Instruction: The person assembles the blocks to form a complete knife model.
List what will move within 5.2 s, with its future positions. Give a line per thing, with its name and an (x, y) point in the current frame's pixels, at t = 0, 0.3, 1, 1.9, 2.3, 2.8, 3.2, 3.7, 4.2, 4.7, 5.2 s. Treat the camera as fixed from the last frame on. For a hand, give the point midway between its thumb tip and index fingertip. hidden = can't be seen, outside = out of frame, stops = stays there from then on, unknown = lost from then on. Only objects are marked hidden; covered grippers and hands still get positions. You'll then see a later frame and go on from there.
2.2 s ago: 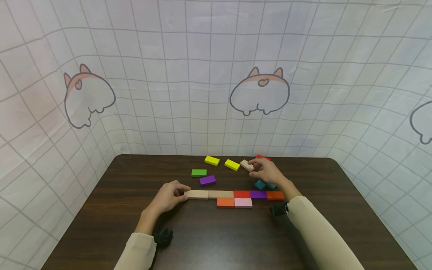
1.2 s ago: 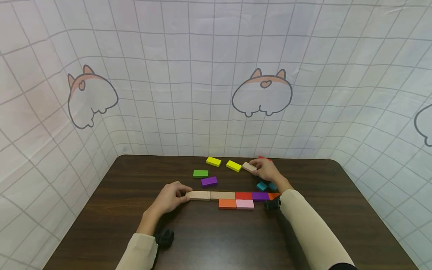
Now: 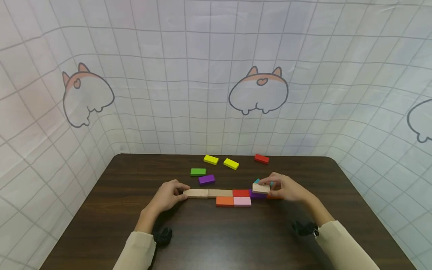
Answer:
short natural wood block: (261, 188) (264, 200) (262, 203) stops
small teal square block: (272, 184) (272, 184) (272, 184) (272, 184) (272, 184) (272, 184) (272, 184) (272, 184) (270, 183) (272, 180) (281, 189)
right hand: (261, 187) (264, 196) (263, 200) (262, 199) (261, 199) (262, 197) (269, 181) (269, 178) (267, 181) (270, 179) (278, 187)

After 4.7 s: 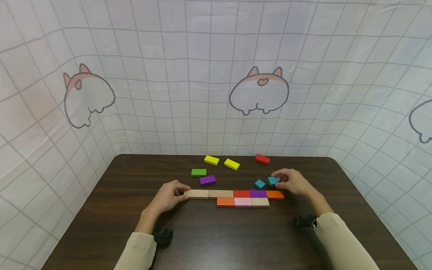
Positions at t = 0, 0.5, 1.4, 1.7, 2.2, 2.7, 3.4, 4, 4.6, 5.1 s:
small teal square block: (273, 181) (281, 189) (276, 202) stops
right hand: (271, 179) (279, 188) (274, 200) (273, 201) (273, 202) (272, 200) (272, 200) (272, 180) (264, 162) (262, 160)

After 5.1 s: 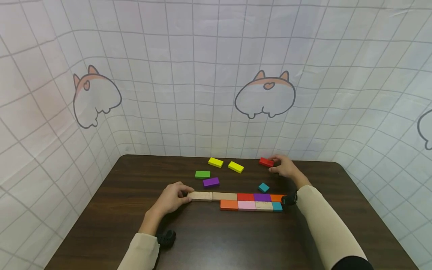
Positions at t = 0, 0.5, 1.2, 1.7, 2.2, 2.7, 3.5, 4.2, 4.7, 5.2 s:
red rectangular block: (267, 162) (266, 163) (266, 167) (268, 177) (268, 194) (260, 205) (243, 213) (236, 214) stops
right hand: (266, 163) (265, 161) (264, 166) (266, 177) (266, 192) (258, 203) (242, 211) (237, 212) stops

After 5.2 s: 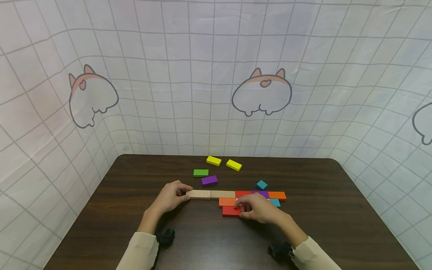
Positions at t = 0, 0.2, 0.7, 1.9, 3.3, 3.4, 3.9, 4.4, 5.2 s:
yellow rectangular block: (234, 165) (234, 165) (234, 165) (234, 165) (235, 166) (235, 167) (236, 171) (243, 184) (253, 208)
right hand: (236, 209) (235, 209) (232, 209) (236, 172) (235, 165) (236, 165) (236, 170) (242, 182) (253, 205)

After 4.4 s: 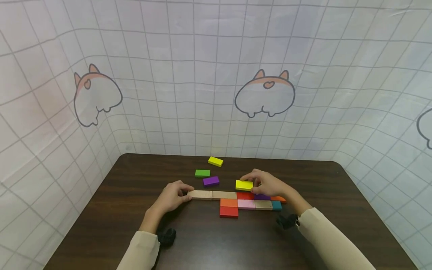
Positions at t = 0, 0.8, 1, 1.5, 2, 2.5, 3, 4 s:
yellow rectangular block: (244, 185) (255, 209) (254, 212) (251, 213) (249, 213) stops
right hand: (244, 183) (255, 206) (255, 209) (253, 210) (251, 210) (250, 210) (246, 203) (217, 179)

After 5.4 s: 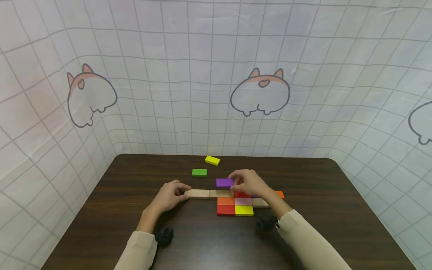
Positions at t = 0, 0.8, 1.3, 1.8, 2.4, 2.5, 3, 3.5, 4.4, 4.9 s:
purple rectangular block: (225, 183) (255, 201) (261, 208) stops
right hand: (228, 183) (257, 200) (264, 206) (266, 208) (267, 208) (267, 208) (266, 208) (266, 207) (268, 187) (270, 191)

